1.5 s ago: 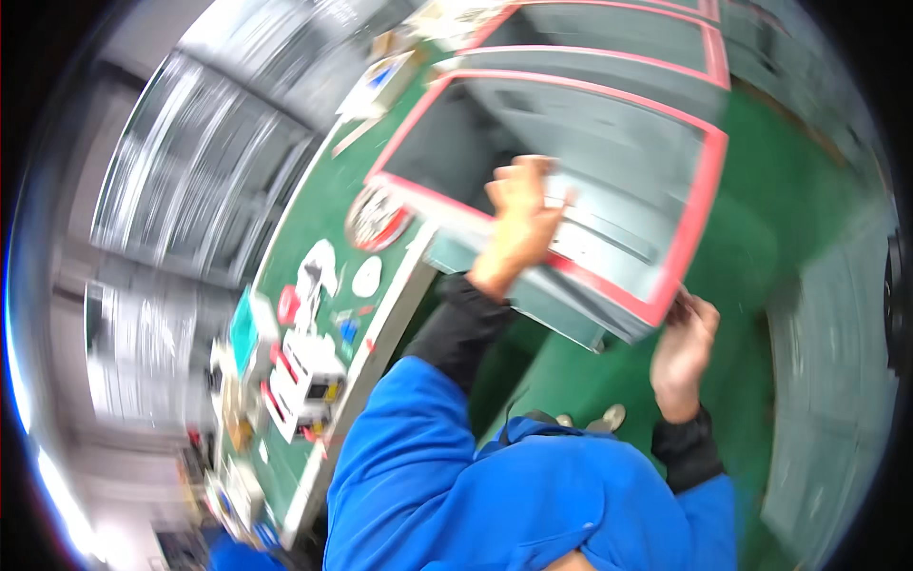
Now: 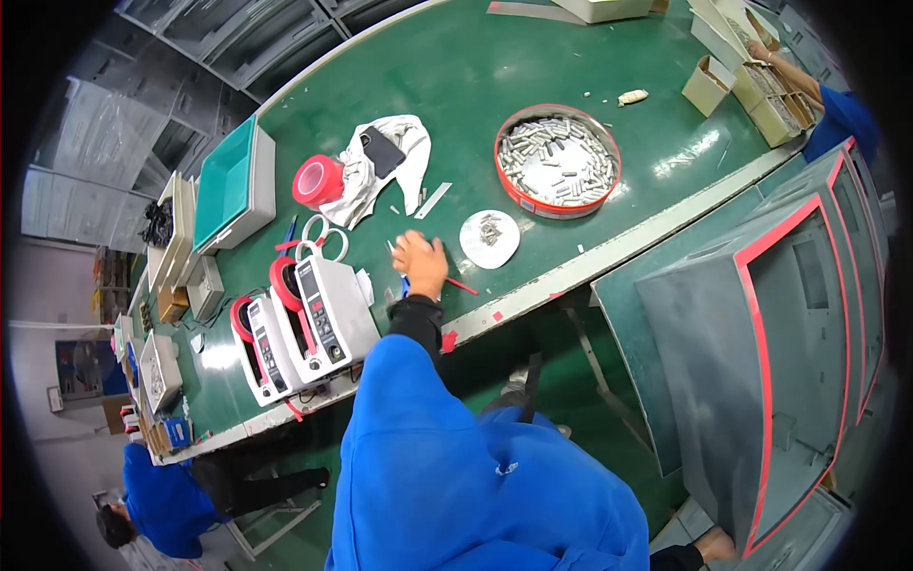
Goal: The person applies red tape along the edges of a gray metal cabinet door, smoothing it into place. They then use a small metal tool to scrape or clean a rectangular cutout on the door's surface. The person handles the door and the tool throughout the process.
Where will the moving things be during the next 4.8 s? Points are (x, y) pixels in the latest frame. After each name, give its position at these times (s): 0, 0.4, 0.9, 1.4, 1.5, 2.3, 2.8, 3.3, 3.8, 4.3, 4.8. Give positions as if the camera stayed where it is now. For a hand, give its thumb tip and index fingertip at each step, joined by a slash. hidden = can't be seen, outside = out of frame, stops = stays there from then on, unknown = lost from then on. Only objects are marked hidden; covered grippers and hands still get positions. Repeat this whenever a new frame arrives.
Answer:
gray metal cabinet with red-taped edges: (756, 364) (757, 375) (759, 372) (758, 357) (767, 388) (786, 451) stops
green-handled utility knife: hidden hidden hidden hidden (391, 265) (687, 542) (714, 519) (724, 505) (729, 504) (727, 504) (712, 517)
blue-handled scissors: (401, 271) (408, 272) (429, 279) (429, 279) (429, 279) (429, 279) (429, 279) hidden hidden hidden hidden
left hand: (435, 243)/(419, 237) (423, 285)/(399, 284) (413, 307)/(389, 299) (390, 297)/(388, 293) (408, 278)/(401, 269) (675, 546)/(682, 537) (722, 531)/(739, 533) (771, 453)/(790, 445) stops
right hand: (728, 532)/(733, 533) (727, 537)/(729, 542) (729, 533)/(734, 536) (732, 529)/(739, 519) (733, 538)/(742, 524) (695, 548)/(694, 536) (720, 515)/(718, 514) (723, 508)/(729, 500) (720, 516)/(724, 502) (722, 513)/(726, 502) (718, 510)/(719, 511)

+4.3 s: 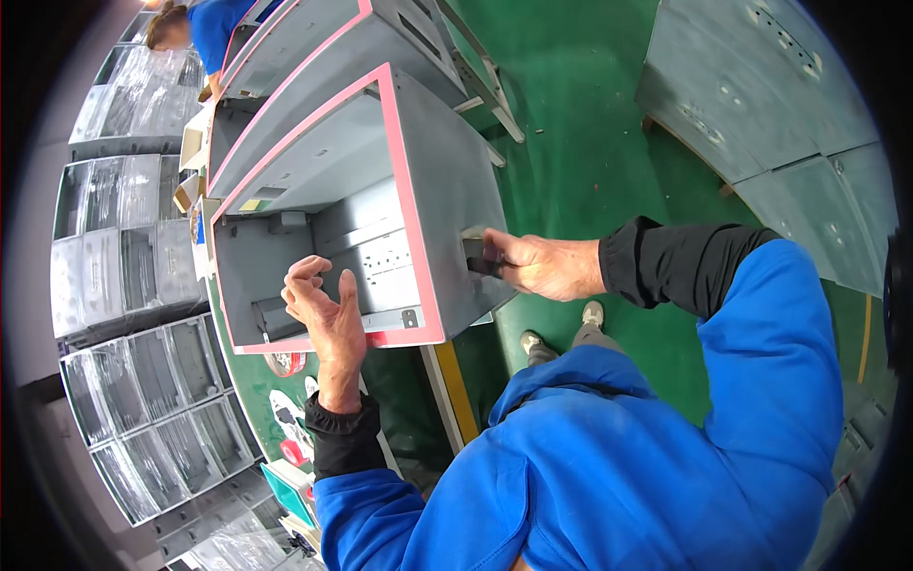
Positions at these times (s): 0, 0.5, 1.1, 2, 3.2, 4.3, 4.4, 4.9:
green-handled utility knife: (489, 268) (501, 297) (501, 286) (492, 280) (479, 252) stops
right hand: (505, 275)/(488, 268) (492, 287)/(490, 287) (500, 280)/(497, 276) (498, 284)/(487, 278) (489, 264)/(489, 251) (487, 244)/(494, 240) (487, 246)/(493, 241) (494, 256)/(490, 247)

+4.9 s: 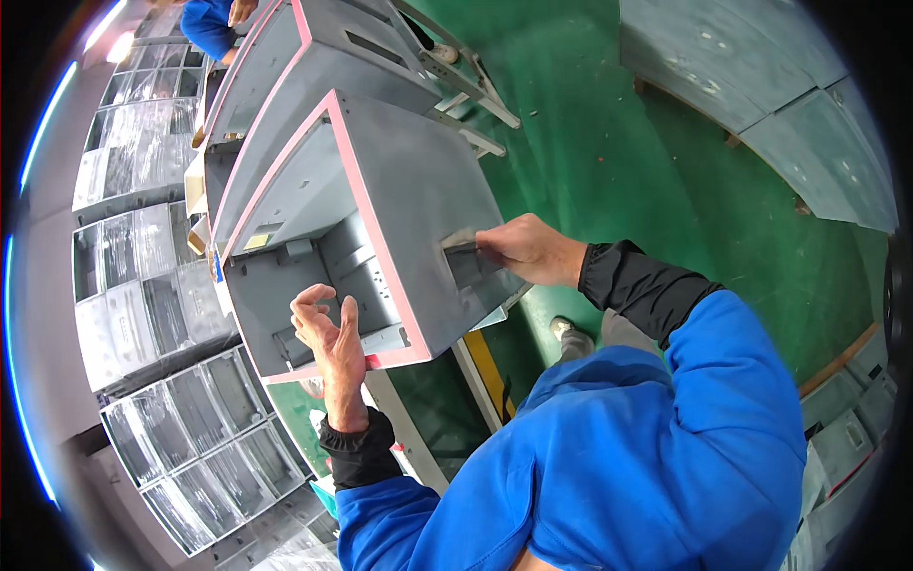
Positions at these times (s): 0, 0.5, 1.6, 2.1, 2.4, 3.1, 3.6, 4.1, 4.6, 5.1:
gray metal cabinet with red-taped edges: (365, 240) (370, 241) (372, 228) (372, 228) (366, 217) (395, 217) (387, 240) stops
green-handled utility knife: (475, 248) (478, 242) (442, 364) (375, 383) (367, 355) (344, 321) (348, 319) (341, 313) stops
left hand: (350, 304)/(326, 290) (351, 303)/(327, 290) (449, 372)/(442, 368) (372, 382)/(377, 384) (370, 357)/(368, 358) (347, 327)/(343, 321) (349, 325)/(345, 320) (342, 316)/(338, 313) stops
right hand: (489, 257)/(483, 248) (479, 243)/(475, 237) (457, 372)/(444, 368) (359, 393)/(342, 400) (270, 388)/(267, 375) (287, 365)/(292, 350) (280, 386)/(279, 369) (281, 392)/(273, 372) stops

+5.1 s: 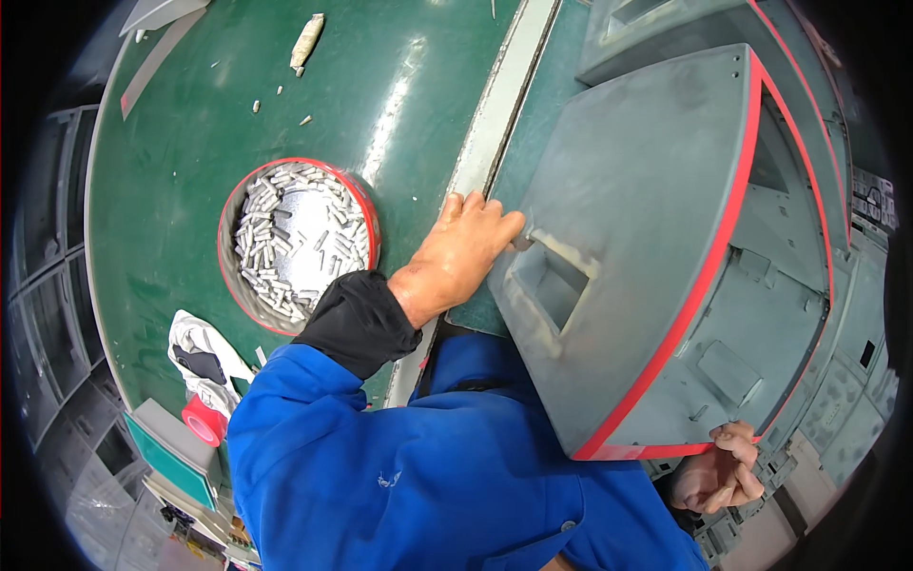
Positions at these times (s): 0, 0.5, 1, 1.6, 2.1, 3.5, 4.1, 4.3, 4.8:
green-handled utility knife: (515, 243) (516, 240) (518, 243) (519, 238) (493, 219) (504, 253) (508, 254) (508, 252) (502, 261)
left hand: (499, 244)/(500, 231) (500, 244)/(502, 232) (503, 244)/(501, 234) (503, 240)/(505, 227) (490, 233)/(488, 220) (473, 255)/(483, 249) (473, 258)/(495, 250) (474, 259)/(493, 250) (469, 265)/(491, 253)

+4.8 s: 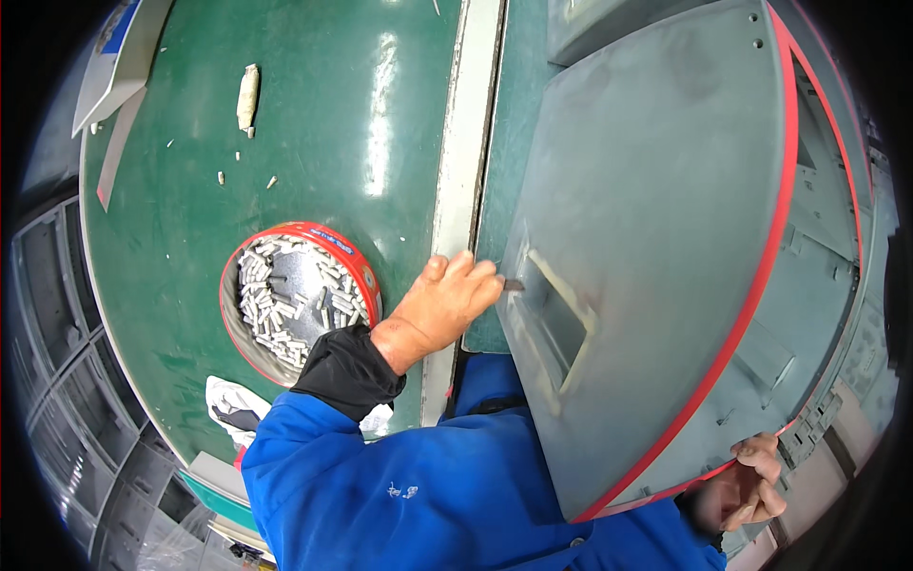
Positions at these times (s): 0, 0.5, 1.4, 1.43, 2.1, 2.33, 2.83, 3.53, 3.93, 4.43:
green-handled utility knife: (506, 284) (502, 292) (528, 310) (527, 312) (544, 349) (546, 364) (534, 361) (548, 379) (543, 376) (558, 333)
left hand: (473, 294)/(493, 278) (471, 303)/(491, 287) (507, 324)/(511, 309) (509, 327)/(513, 312) (515, 351)/(515, 332) (510, 365)/(511, 347) (507, 368)/(506, 354) (518, 388)/(515, 374) (521, 391)/(517, 382) (482, 351)/(511, 334)
right hand: (742, 517)/(765, 482) (744, 515)/(766, 482) (755, 494)/(766, 470) (755, 493)/(766, 469) (749, 488)/(767, 462) (748, 497)/(763, 472) (748, 500)/(768, 476) (746, 501)/(770, 473) (744, 500)/(764, 475) (748, 497)/(761, 475)

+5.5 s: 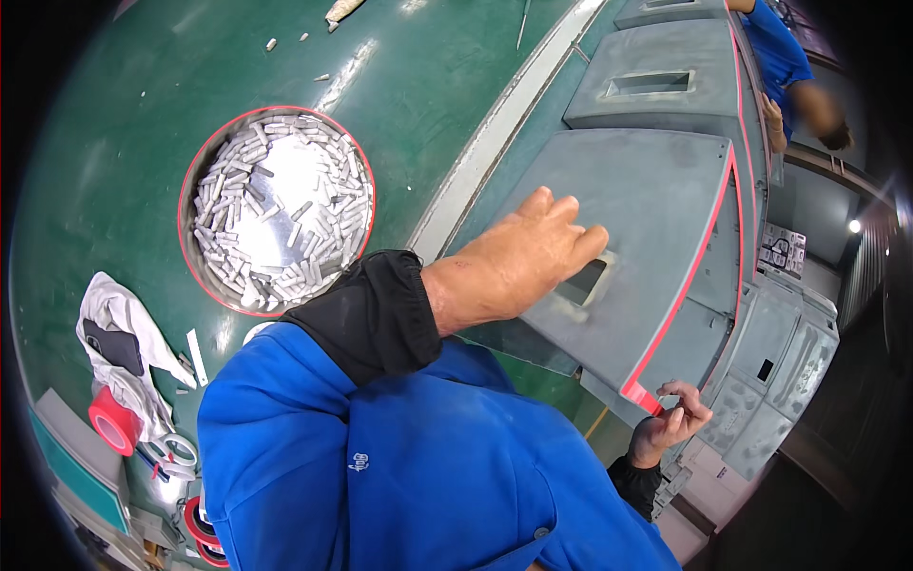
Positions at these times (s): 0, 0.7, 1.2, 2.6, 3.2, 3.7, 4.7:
gray metal cabinet with red-taped edges: (635, 257) (630, 268) (623, 277) (641, 273) (657, 319) (669, 334) (639, 266)
green-handled utility knife: hidden hidden hidden (445, 264) (446, 362) (635, 388) (378, 398)
left hand: (548, 254)/(568, 254) (538, 299)/(545, 299) (531, 288)/(533, 296) (452, 270)/(438, 265) (454, 357)/(442, 358) (641, 391)/(627, 388) (359, 393)/(361, 390)
right hand: (682, 408)/(687, 400) (679, 411)/(685, 407) (677, 419)/(682, 412) (670, 427)/(684, 409) (673, 441)/(683, 428) (668, 407)/(682, 406) (715, 281)/(743, 262)

